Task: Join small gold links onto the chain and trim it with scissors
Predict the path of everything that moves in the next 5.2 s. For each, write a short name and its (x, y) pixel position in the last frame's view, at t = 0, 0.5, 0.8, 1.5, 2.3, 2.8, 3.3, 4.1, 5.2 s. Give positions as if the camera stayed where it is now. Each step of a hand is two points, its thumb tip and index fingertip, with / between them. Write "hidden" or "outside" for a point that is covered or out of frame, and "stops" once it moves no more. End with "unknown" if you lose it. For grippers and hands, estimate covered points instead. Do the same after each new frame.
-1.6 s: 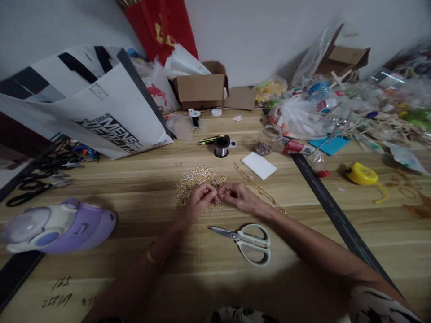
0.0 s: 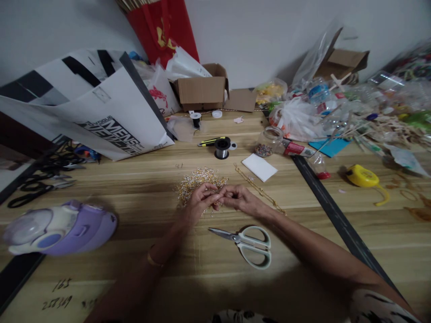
white-handled scissors: (245, 243) (245, 243) (245, 243) (245, 243) (242, 244) (254, 240) (248, 225) (238, 223) (239, 226)
small gold link piece: (220, 197) (220, 196) (221, 197) (219, 199) (215, 196) (210, 200) (210, 200) (213, 204) (217, 206)
left hand: (221, 196)/(217, 191) (220, 196)/(218, 194) (223, 204)/(221, 199) (220, 201)/(216, 203) (222, 199)/(216, 201) (213, 198)/(210, 201) (212, 197)/(210, 202) (217, 205)/(217, 207) (222, 210)/(220, 213)
right hand: (219, 200)/(220, 205) (223, 199)/(225, 203) (224, 198)/(226, 202) (225, 193)/(226, 198) (253, 254)/(233, 235) (262, 252)/(244, 242) (250, 249)/(237, 218) (236, 242)/(227, 212) (239, 234)/(231, 227)

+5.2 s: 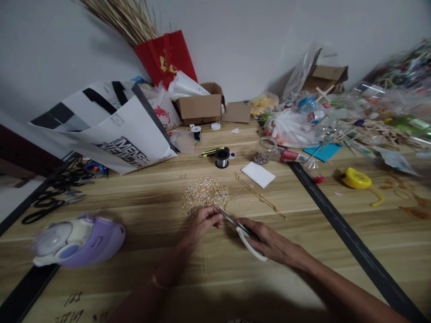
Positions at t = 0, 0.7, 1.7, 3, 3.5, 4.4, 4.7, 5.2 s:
white-handled scissors: (242, 231) (249, 229) (241, 255) (241, 251) stops
small gold link piece: (220, 214) (223, 214) (212, 207) (220, 213) (220, 212) (222, 211) (222, 214) (222, 218)
left hand: (226, 216)/(224, 219) (225, 215)/(223, 220) (213, 208)/(213, 206) (221, 217)/(219, 215) (221, 216)/(220, 217) (224, 218)/(223, 208) (225, 220)/(222, 219) (218, 224)/(221, 228)
right hand: (243, 239)/(235, 233) (247, 232)/(241, 229) (246, 260)/(232, 246) (221, 216)/(221, 215) (222, 210)/(223, 212) (224, 214)/(225, 218) (223, 217)/(225, 220) (225, 222)/(226, 223)

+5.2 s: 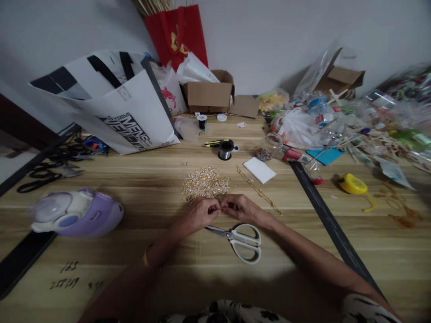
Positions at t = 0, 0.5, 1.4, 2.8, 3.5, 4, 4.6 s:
white-handled scissors: (237, 239) (237, 239) (237, 239) (242, 210) (230, 210) stops
small gold link piece: (221, 206) (221, 207) (220, 206) (211, 195) stops
left hand: (217, 212)/(219, 216) (220, 208)/(219, 212) (222, 208)/(216, 209) (213, 195)/(210, 196) (214, 198)/(213, 198) stops
right hand: (224, 210)/(224, 211) (221, 210)/(226, 213) (223, 206)/(226, 212) (240, 226)/(235, 200) (232, 220)/(224, 197) stops

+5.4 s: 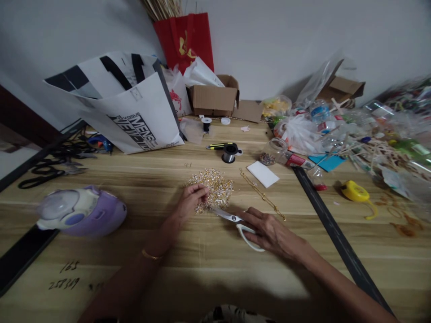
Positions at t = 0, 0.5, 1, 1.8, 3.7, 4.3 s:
white-handled scissors: (241, 226) (227, 263) (230, 270) (221, 263) stops
small gold link piece: (208, 191) (211, 191) (225, 207) (226, 213) hidden hidden
left hand: (211, 191)/(208, 193) (214, 193)/(211, 195) (224, 210)/(226, 215) (226, 215)/(228, 220) (206, 223)/(208, 227) (219, 200)/(218, 203)
right hand: (243, 233)/(231, 215) (229, 273)/(221, 255) (235, 284)/(226, 261) (227, 257)/(219, 246) (228, 229)/(221, 225) (233, 216)/(230, 217)

